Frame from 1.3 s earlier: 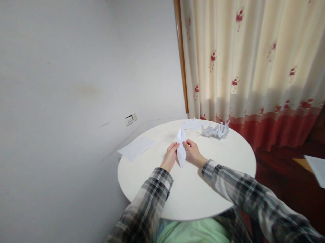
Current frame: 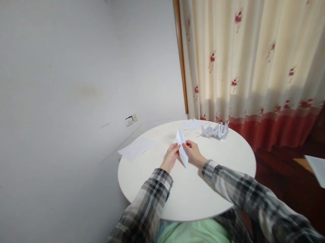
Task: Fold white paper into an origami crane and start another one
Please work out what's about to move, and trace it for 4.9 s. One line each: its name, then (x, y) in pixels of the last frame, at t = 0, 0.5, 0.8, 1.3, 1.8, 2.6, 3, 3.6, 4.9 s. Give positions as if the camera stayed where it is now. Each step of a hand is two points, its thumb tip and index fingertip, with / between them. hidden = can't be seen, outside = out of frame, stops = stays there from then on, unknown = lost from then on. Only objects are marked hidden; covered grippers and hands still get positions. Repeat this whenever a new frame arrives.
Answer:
right hand: (183, 144)/(182, 146) (183, 145)/(182, 146) (183, 145)/(182, 146) (185, 143)/(183, 142) (185, 144)/(183, 138) (184, 143)/(186, 143) (184, 144)/(187, 142) (185, 143)/(187, 142) (182, 145)/(182, 145)

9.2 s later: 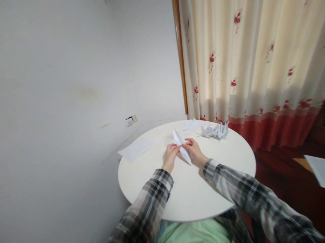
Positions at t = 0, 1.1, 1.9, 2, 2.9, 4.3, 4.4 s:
partly folded white origami paper: (182, 148) (180, 152) (178, 156) (180, 160) (182, 161) stops
left hand: (180, 146)/(177, 145) (182, 145)/(184, 144) (180, 144)/(183, 144) (184, 147)/(186, 146) (189, 151)/(191, 151) (190, 153)/(193, 153) (191, 154)/(194, 154)
right hand: (183, 145)/(184, 141) (179, 151)/(181, 152) (182, 144)/(182, 147) (182, 145)/(182, 147) (187, 141)/(186, 142) (185, 141)/(188, 148) (185, 141)/(189, 148)

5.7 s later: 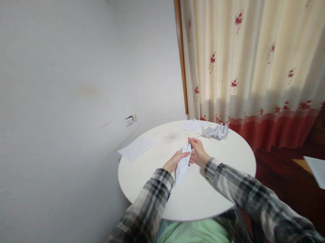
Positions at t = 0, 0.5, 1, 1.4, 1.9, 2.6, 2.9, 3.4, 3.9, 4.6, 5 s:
partly folded white origami paper: (183, 162) (183, 163) (183, 164) (183, 162) (179, 154) (172, 150) (174, 152) (181, 149) (182, 147) (180, 147) (180, 144)
left hand: (190, 153)/(194, 153) (190, 152)/(191, 149) (191, 154)/(194, 155) (189, 151)/(193, 152) (178, 143)/(181, 142) (168, 142)/(172, 141) (170, 142)/(175, 143) (179, 144)/(175, 142) (178, 146)/(180, 142) (177, 145)/(179, 142) (178, 143)/(179, 146)
right hand: (189, 139)/(189, 144) (183, 145)/(179, 151) (186, 140)/(183, 147) (190, 137)/(184, 145) (178, 156)/(179, 157) (178, 161)/(177, 162) (178, 154)/(177, 159) (183, 145)/(184, 145) stops

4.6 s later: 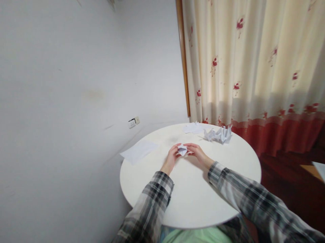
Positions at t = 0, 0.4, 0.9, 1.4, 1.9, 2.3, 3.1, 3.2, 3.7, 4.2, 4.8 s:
partly folded white origami paper: (182, 150) (182, 147) (183, 150) (183, 152) (183, 152) (182, 150) (183, 142) (183, 141) (182, 142) (184, 150) (185, 149)

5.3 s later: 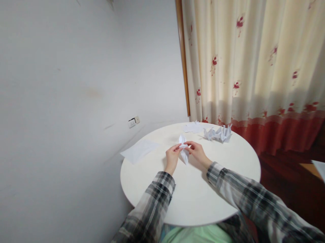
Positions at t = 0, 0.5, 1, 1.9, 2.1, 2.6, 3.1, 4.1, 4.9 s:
left hand: (182, 148)/(182, 144) (182, 148)/(183, 146) (181, 147)/(183, 147) (187, 150)/(187, 154) (186, 149)/(185, 154) (186, 149)/(186, 153) (183, 147)/(182, 151) (182, 148)/(182, 147) (183, 148)/(183, 151)
right hand: (185, 148)/(184, 145) (186, 147)/(183, 146) (186, 146)/(184, 146) (187, 146)/(188, 147) (186, 147)/(187, 146) (188, 145)/(190, 144) (187, 144)/(188, 149) (186, 150)/(185, 149) (186, 149)/(187, 151)

